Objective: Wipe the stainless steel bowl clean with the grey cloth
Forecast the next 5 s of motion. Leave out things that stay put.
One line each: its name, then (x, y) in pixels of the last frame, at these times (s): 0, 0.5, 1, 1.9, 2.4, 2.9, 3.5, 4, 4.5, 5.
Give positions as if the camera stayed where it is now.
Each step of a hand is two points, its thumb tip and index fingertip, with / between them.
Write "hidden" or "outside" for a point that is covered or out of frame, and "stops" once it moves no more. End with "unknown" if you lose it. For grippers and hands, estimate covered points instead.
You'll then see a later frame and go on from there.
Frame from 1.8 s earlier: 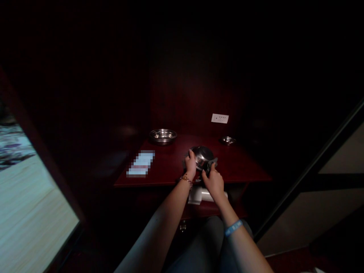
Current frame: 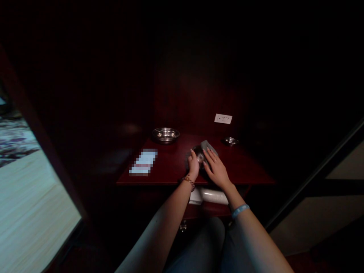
grey cloth: (209, 150) (202, 148) (200, 148) (217, 160) (212, 167) (207, 162) (212, 149) (200, 147) (212, 152) (212, 151)
right hand: (205, 164)/(204, 152) (194, 156)/(193, 148) (199, 162)/(193, 154) (217, 155)/(215, 152) (212, 169)/(214, 161) (210, 170)/(208, 157) (209, 158)/(207, 149) (198, 156)/(194, 149) (211, 153)/(212, 146) (205, 160)/(208, 150)

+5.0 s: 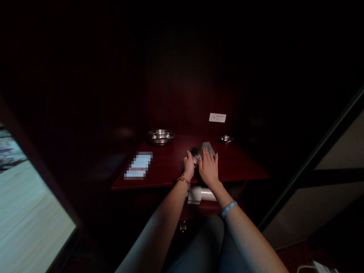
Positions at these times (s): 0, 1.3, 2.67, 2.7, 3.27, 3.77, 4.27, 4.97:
grey cloth: (207, 150) (212, 158) (213, 165) (213, 165) (210, 167) (217, 158) (197, 147) (211, 154)
right hand: (201, 159)/(203, 149) (213, 158)/(212, 151) (217, 162)/(212, 163) (217, 162)/(212, 164) (214, 164)/(209, 165) (226, 156)/(219, 154) (195, 160)/(191, 150) (210, 156)/(211, 149)

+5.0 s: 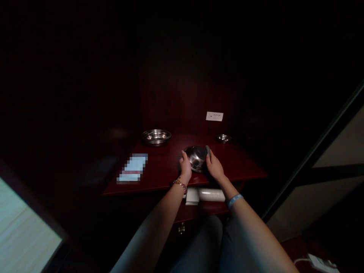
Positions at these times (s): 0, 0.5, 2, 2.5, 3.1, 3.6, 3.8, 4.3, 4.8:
grey cloth: (208, 154) (196, 147) (198, 147) (203, 148) (191, 147) (206, 150) (210, 152) (203, 149) (201, 149)
right hand: (208, 156)/(209, 148) (195, 158)/(192, 148) (197, 156)/(194, 149) (197, 155)/(197, 148) (192, 153)/(187, 147) (206, 157)/(205, 148) (213, 156)/(212, 148) (210, 153)/(210, 144) (203, 156)/(199, 147)

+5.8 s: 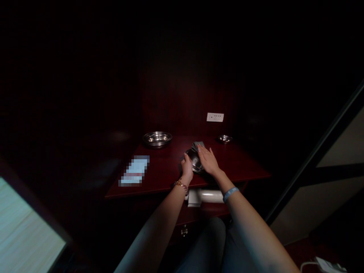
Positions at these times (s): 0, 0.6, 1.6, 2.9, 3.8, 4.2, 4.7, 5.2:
grey cloth: (199, 148) (197, 148) (194, 151) (214, 157) (214, 157) (205, 151) (192, 150) (199, 148)
right hand: (199, 151)/(196, 146) (201, 150)/(196, 145) (195, 160)/(192, 150) (214, 157)/(211, 155) (217, 157)/(213, 153) (206, 162)/(203, 152) (194, 158)/(189, 149) (203, 150)/(200, 145)

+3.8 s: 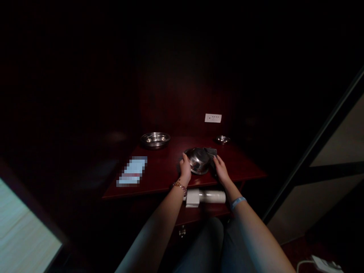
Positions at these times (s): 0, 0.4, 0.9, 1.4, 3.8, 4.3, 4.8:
grey cloth: (212, 158) (202, 152) (189, 150) (197, 149) (198, 151) (207, 158) (205, 171)
right hand: (214, 157)/(211, 154) (204, 162)/(201, 153) (192, 158)/(187, 150) (201, 150)/(198, 146) (195, 149)/(194, 148) (205, 156)/(205, 153) (206, 163)/(211, 158)

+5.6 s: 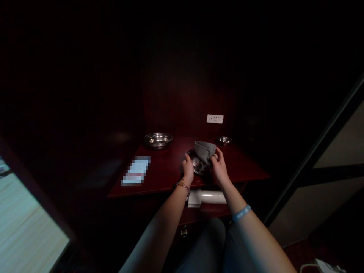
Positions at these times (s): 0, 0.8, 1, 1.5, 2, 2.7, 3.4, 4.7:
grey cloth: (205, 152) (196, 151) (193, 152) (199, 151) (213, 161) (213, 163) (213, 169) (206, 174)
right hand: (212, 158)/(216, 147) (196, 163)/(196, 152) (192, 165)/(187, 156) (198, 149)/(194, 149) (210, 155)/(208, 153) (215, 159)/(211, 160) (216, 166)/(213, 166) (207, 174)/(204, 172)

